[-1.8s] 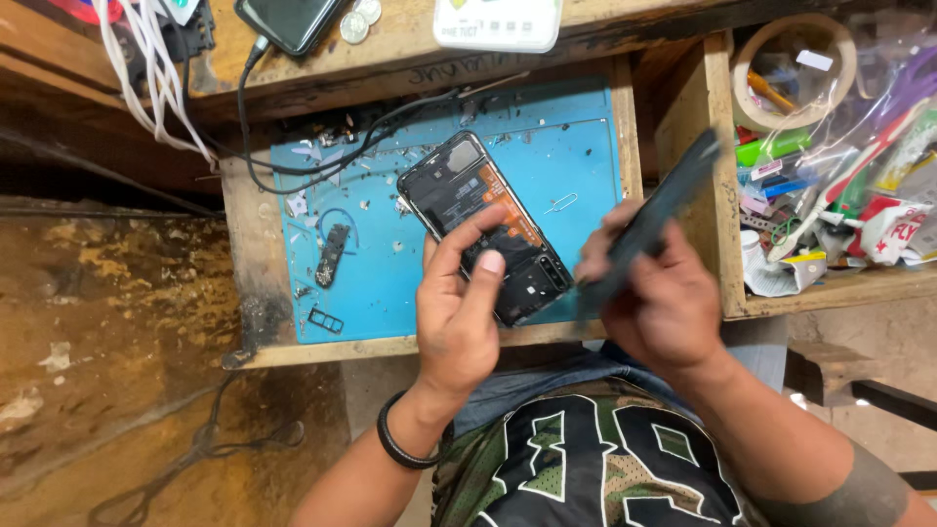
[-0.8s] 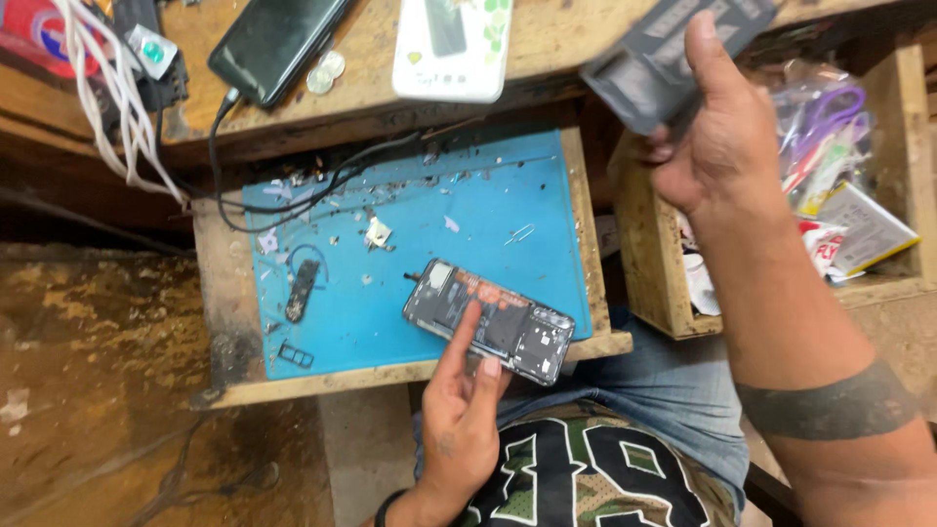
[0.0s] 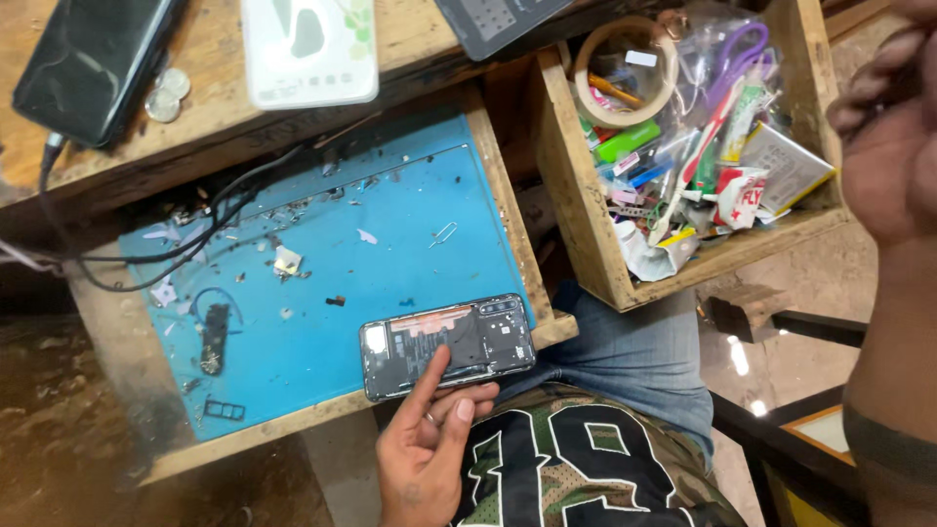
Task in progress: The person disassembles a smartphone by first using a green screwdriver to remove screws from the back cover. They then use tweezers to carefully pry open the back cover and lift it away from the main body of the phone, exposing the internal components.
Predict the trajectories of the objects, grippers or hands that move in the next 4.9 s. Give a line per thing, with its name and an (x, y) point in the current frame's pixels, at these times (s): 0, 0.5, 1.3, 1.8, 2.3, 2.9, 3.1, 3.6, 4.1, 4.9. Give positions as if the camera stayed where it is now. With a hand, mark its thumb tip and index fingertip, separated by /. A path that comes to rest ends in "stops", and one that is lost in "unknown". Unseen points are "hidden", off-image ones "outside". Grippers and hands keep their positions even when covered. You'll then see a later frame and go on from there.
opened black smartphone: (447, 346) (448, 350) (466, 353) (458, 336) (463, 339) (461, 340) (459, 340) (457, 337) stops
green screwdriver: hidden hidden hidden hidden hidden hidden hidden hidden (760, 220) (533, 265)
bunch of glue tubes and plastic packets: (713, 173) (713, 173) (700, 185) (706, 130) (701, 137) (690, 136) (694, 136) (697, 160) stops
left hand: (462, 403)/(442, 352) (477, 441)/(454, 376) (460, 399)/(422, 332) (467, 384)/(440, 330) (479, 388)/(465, 333) (474, 388)/(455, 328) (473, 389)/(452, 330) (471, 387)/(457, 331) stops
right hand: (896, 77)/(870, 61) (655, 133)/(662, 115) (683, 283)/(674, 247) (708, 187)/(717, 180) (676, 226)/(669, 211) (690, 252)/(665, 226) (690, 235)/(676, 213) (705, 179)/(682, 149) (774, 237)/(769, 240) (522, 284)/(543, 229)

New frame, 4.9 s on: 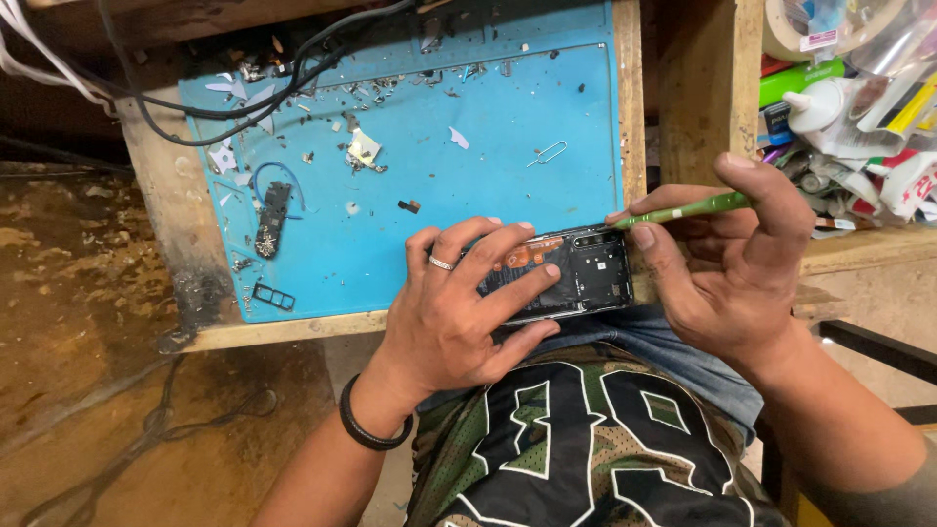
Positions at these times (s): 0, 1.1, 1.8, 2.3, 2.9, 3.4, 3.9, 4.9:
opened black smartphone: (545, 277) (535, 295) (535, 295) (543, 283) stops
black phone back cover: hidden hidden hidden hidden hidden outside (519, 130) (527, 129)
green screwdriver: (676, 212) hidden hidden (633, 222) (630, 249) (632, 252) (634, 254) (658, 227)
left hand: (552, 331)/(547, 276) (447, 129)/(430, 130) (541, 186)/(523, 177) (547, 267)/(546, 253) (655, 57)/(644, 10) (614, 22)/outside (452, 208)/(477, 173) (568, 337)/(554, 237)
right hand: (643, 232)/(721, 170) (603, 237)/(630, 227) (605, 240)/(623, 229) (633, 237)/(632, 203) (650, 239)/(656, 206) (637, 244)/(642, 236) (648, 248)/(659, 221) (636, 241)/(663, 190)

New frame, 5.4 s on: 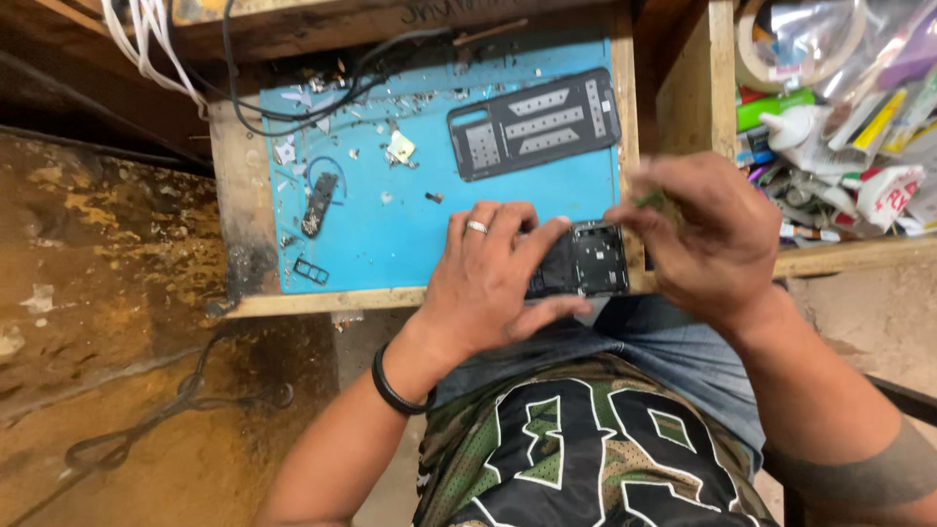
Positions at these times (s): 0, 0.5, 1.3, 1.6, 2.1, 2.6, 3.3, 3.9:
green screwdriver: (649, 199) (633, 197) (675, 186) (670, 193) (663, 202) (642, 195) (648, 196) (653, 195)
left hand: (585, 311)/(561, 221) (579, 244)/(588, 210) (581, 226)/(583, 213) (591, 226)/(584, 220) (588, 217)/(583, 208) (587, 225)/(582, 215) (586, 229)/(580, 217) (581, 246)/(589, 207)
right hand: (618, 205)/(644, 153) (623, 209)/(643, 147) (654, 190)/(715, 140) (649, 199)/(706, 149) (634, 212)/(681, 162) (630, 213)/(644, 157) (629, 214)/(659, 154) (634, 217)/(669, 149)

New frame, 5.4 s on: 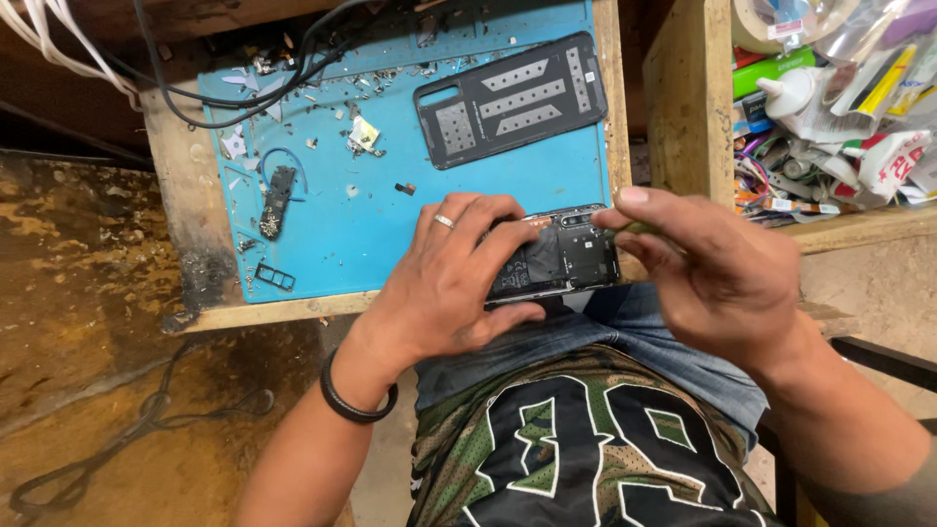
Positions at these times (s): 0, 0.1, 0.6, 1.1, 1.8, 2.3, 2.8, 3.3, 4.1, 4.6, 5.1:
green screwdriver: (638, 228) (630, 224) (652, 200) (652, 202) (666, 191) (617, 213) (611, 208) (589, 207) (600, 204) (599, 220) (586, 209)
left hand: (538, 317)/(534, 229) (536, 312)/(531, 232) (541, 305)/(530, 244) (542, 309)/(548, 250) (542, 308)/(548, 248) (540, 310)/(545, 249) (540, 309)/(545, 250) (538, 313)/(543, 253) (540, 306)/(563, 241) (545, 304)/(568, 236) (543, 308)/(564, 243)
right hand: (639, 235)/(635, 193) (640, 234)/(638, 184) (637, 228)/(665, 165) (636, 228)/(681, 158) (641, 202)/(706, 136) (598, 228)/(620, 178) (604, 217)/(595, 168) (600, 212)/(590, 154) (600, 206)/(588, 158) (596, 213)/(585, 166) (590, 220)/(590, 159)

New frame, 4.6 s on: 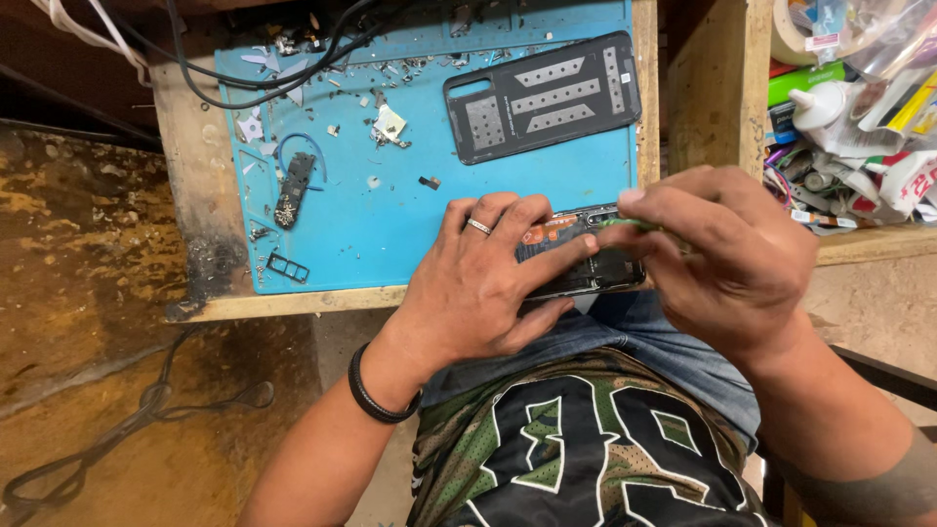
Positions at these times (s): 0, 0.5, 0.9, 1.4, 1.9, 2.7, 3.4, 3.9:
green screwdriver: (635, 224) (624, 213) (637, 222) (725, 229) (681, 253) (707, 243) (707, 232) (702, 245)
left hand: (564, 305)/(594, 238) (561, 309)/(588, 244) (560, 309)/(570, 245) (561, 307)/(593, 243) stops
right hand: (628, 216)/(631, 170) (622, 223)/(638, 163) (628, 234)/(666, 174) (706, 234)/(781, 180) (673, 258)/(717, 222) (678, 255)/(727, 205) (700, 250)/(732, 194) (688, 252)/(734, 202)

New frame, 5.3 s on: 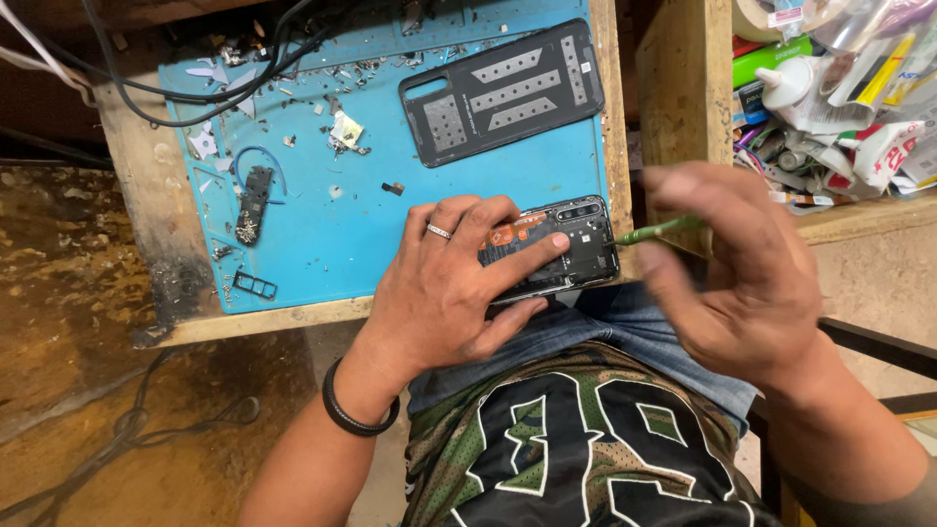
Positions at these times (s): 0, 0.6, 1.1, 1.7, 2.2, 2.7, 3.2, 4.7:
green screwdriver: (659, 230) (664, 241) (716, 234) (648, 280) (680, 258) (682, 279) (682, 269) (594, 280)
right hand: (651, 253)/(688, 190) (655, 261)/(698, 198) (681, 249)/(774, 172) (639, 293)/(682, 260) (661, 284)/(701, 224) (660, 286)/(711, 234) (663, 285)/(722, 216) (621, 291)/(635, 232)

